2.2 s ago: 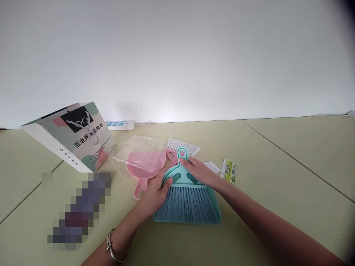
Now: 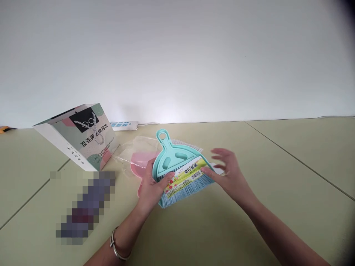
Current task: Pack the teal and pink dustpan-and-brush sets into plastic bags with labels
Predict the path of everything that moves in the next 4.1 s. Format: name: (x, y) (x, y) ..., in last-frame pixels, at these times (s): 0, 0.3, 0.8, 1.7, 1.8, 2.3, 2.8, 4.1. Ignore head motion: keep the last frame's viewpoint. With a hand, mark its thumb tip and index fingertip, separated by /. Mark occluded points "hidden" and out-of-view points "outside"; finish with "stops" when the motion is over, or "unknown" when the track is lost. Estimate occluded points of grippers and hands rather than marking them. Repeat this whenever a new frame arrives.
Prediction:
teal dustpan-and-brush set: (179, 168) (191, 173) (193, 183) (193, 205) (191, 204) (185, 182) (188, 175) (184, 163)
printed label card: (184, 175) (191, 177) (194, 183) (194, 208) (191, 204) (190, 178) (188, 172) (185, 160)
clear plastic bag: (142, 152) (142, 152) (147, 155) (163, 157) (165, 163) (178, 165) (185, 158) (186, 168)
left hand: (175, 172)/(164, 161) (163, 162)/(164, 158) (161, 165)/(159, 161) (147, 188)/(159, 174) (158, 190)/(172, 178) (173, 207)/(190, 198) (173, 185)/(167, 163) (171, 184)/(162, 160)
right hand: (202, 169)/(208, 157) (208, 172)/(201, 170) (209, 174)/(201, 173) (213, 185)/(202, 182) (209, 185)/(200, 183) (201, 176)/(194, 176) (205, 172)/(200, 172) (199, 186)/(197, 178)

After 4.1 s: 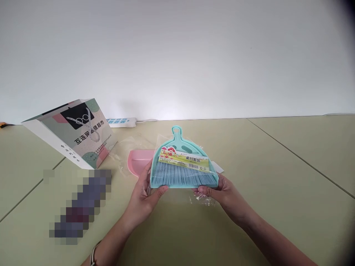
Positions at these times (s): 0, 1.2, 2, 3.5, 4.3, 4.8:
teal dustpan-and-brush set: (182, 163) (191, 170) (178, 177) (254, 162) stops
printed label card: (184, 159) (191, 176) (178, 187) (245, 163) stops
clear plastic bag: (183, 168) (190, 169) (177, 175) (255, 167) stops
pink dustpan: (140, 161) (140, 161) (140, 161) (170, 159) (183, 188) (175, 189)
left hand: (168, 185)/(159, 159) (166, 190)/(172, 188) (150, 173)/(142, 172) (147, 180)/(157, 181) (164, 179)/(168, 168) (157, 174)/(164, 167)
right hand: (197, 187)/(195, 177) (206, 180)/(204, 160) (191, 205)/(192, 167) (260, 151)/(259, 145) (204, 168)/(199, 171) (187, 162)/(183, 159)

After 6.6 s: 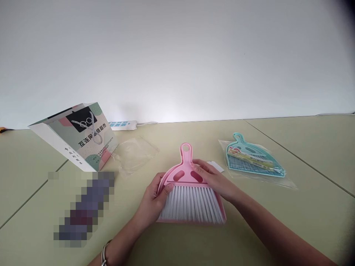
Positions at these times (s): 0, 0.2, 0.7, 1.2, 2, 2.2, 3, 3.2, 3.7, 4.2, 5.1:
pink dustpan: (190, 192) (192, 202) (190, 214) (189, 214) (179, 190) (174, 180) (168, 171) (171, 172) (173, 175) (189, 174) (193, 188)
pink brush with white bristles: (189, 188) (190, 198) (188, 207) (187, 208) (178, 185) (173, 176) (165, 165) (167, 166) (166, 168) (184, 167) (192, 183)
printed label card: (216, 167) (216, 167) (216, 167) (216, 167) (213, 152) (200, 158) (175, 176) (177, 178) (175, 177) (195, 174) (200, 183)
clear plastic bag: (135, 154) (135, 154) (135, 154) (135, 154) (135, 154) (135, 154) (135, 154) (135, 154) (135, 154) (135, 154) (151, 166)
left hand: (174, 183)/(175, 178) (177, 190)/(176, 191) (177, 189)/(182, 193) (177, 188)/(181, 193) (164, 174)/(167, 176) (162, 171)/(164, 171) (161, 170)/(157, 164) (169, 177)/(161, 166) (172, 180)/(162, 167) (158, 171)/(149, 160) (150, 173)/(152, 176)
right hand: (191, 165)/(188, 166) (185, 172)/(193, 184) (183, 173)/(185, 181) (182, 172)/(186, 181) (217, 155)/(221, 156) (205, 169)/(200, 170) (169, 213)/(172, 176) (168, 215)/(172, 174) (199, 173)/(206, 164) (195, 174)/(194, 170) (198, 178)/(193, 177)

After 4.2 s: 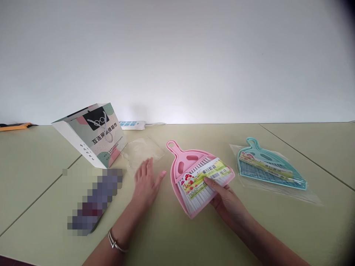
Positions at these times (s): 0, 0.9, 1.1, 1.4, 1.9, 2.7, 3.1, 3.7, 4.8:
pink dustpan: (197, 177) (201, 192) (196, 195) (192, 200) (187, 210) (197, 179) (201, 174) (190, 177) (191, 177)
pink brush with white bristles: (193, 170) (196, 186) (191, 189) (188, 195) (183, 202) (194, 173) (197, 168) (188, 170) (189, 171)
printed label card: (204, 178) (207, 187) (199, 190) (197, 199) (197, 213) (204, 186) (205, 182) (193, 184) (190, 181)
clear plastic bag: (143, 153) (158, 166) (169, 164) (182, 169) (172, 173) (192, 158) (197, 158) (193, 162) (196, 171)
left hand: (165, 172)/(156, 160) (157, 173)/(159, 176) (168, 177)/(170, 177) (179, 185)/(183, 182) (177, 185)/(180, 183) (173, 180)/(171, 182) (185, 184)/(178, 176) (183, 186)/(177, 176) (180, 199)/(179, 167)
right hand: (204, 178)/(202, 174) (206, 182)/(201, 181) (200, 188)/(196, 185) (198, 195)/(192, 189) (197, 206)/(189, 196) (204, 184)/(202, 177) (205, 183)/(204, 175) (212, 172)/(216, 170) (207, 178)/(202, 174)

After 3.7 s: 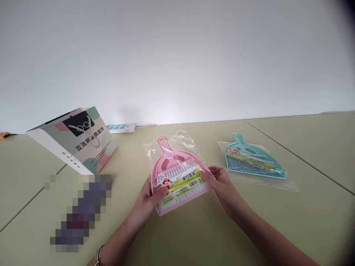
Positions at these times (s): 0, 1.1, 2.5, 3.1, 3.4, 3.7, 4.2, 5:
pink dustpan: (179, 177) (179, 177) (180, 167) (178, 163) (179, 167) (179, 170) (185, 198) (186, 215)
pink brush with white bristles: (176, 171) (177, 171) (179, 162) (177, 159) (178, 162) (179, 168) (185, 193) (185, 210)
printed label card: (181, 184) (178, 181) (182, 172) (180, 163) (181, 164) (181, 169) (189, 196) (189, 215)
clear plastic bag: (175, 163) (178, 172) (180, 172) (177, 169) (179, 173) (180, 180) (187, 212) (188, 232)
left hand: (170, 187)/(165, 177) (168, 200)/(167, 168) (166, 183)/(162, 188) (157, 181)/(154, 184) (159, 180)/(155, 185) (161, 183)/(157, 188) (170, 221)/(162, 220) (166, 243)/(160, 221)
right hand: (199, 171)/(203, 168) (194, 176)/(190, 173) (195, 177)/(193, 174) (208, 192)/(198, 161) (198, 185)/(194, 174) (199, 185)/(194, 176) (212, 218)/(206, 207) (214, 224)/(206, 224)

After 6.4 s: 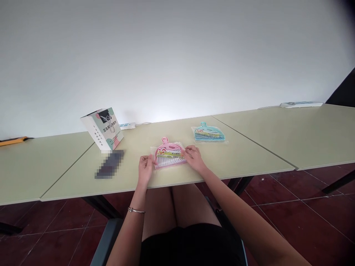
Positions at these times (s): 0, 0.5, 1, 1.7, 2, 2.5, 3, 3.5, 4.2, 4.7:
pink dustpan: (169, 154) (170, 155) (163, 144) (163, 143) (161, 142) (159, 143) (156, 141) (158, 146) (176, 141) (161, 143)
pink brush with white bristles: (168, 152) (169, 152) (161, 142) (160, 140) (159, 140) (157, 140) (154, 139) (156, 144) (174, 139) (161, 142)
printed label card: (170, 154) (171, 154) (165, 142) (166, 146) (164, 147) (162, 146) (161, 145) (163, 150) (179, 142) (183, 138)
clear plastic bag: (169, 156) (170, 158) (164, 145) (163, 142) (161, 142) (158, 140) (154, 138) (153, 141) (136, 138) (134, 137)
left hand: (151, 156)/(155, 162) (165, 148)/(161, 147) (149, 139)/(149, 143) (149, 135)/(149, 138) (146, 134)/(146, 138) (144, 133)/(144, 138) (138, 133)/(139, 140) (140, 134)/(140, 142) (139, 135)/(126, 135) (151, 135)/(155, 139)
right hand: (182, 151)/(182, 156) (184, 159)/(182, 159) (171, 141)/(171, 140) (175, 140)/(173, 140) (170, 144)/(172, 141) (169, 143)/(174, 142) (168, 142)/(171, 142) (175, 137)/(176, 136) (183, 141)/(188, 141) (186, 127)/(188, 125)

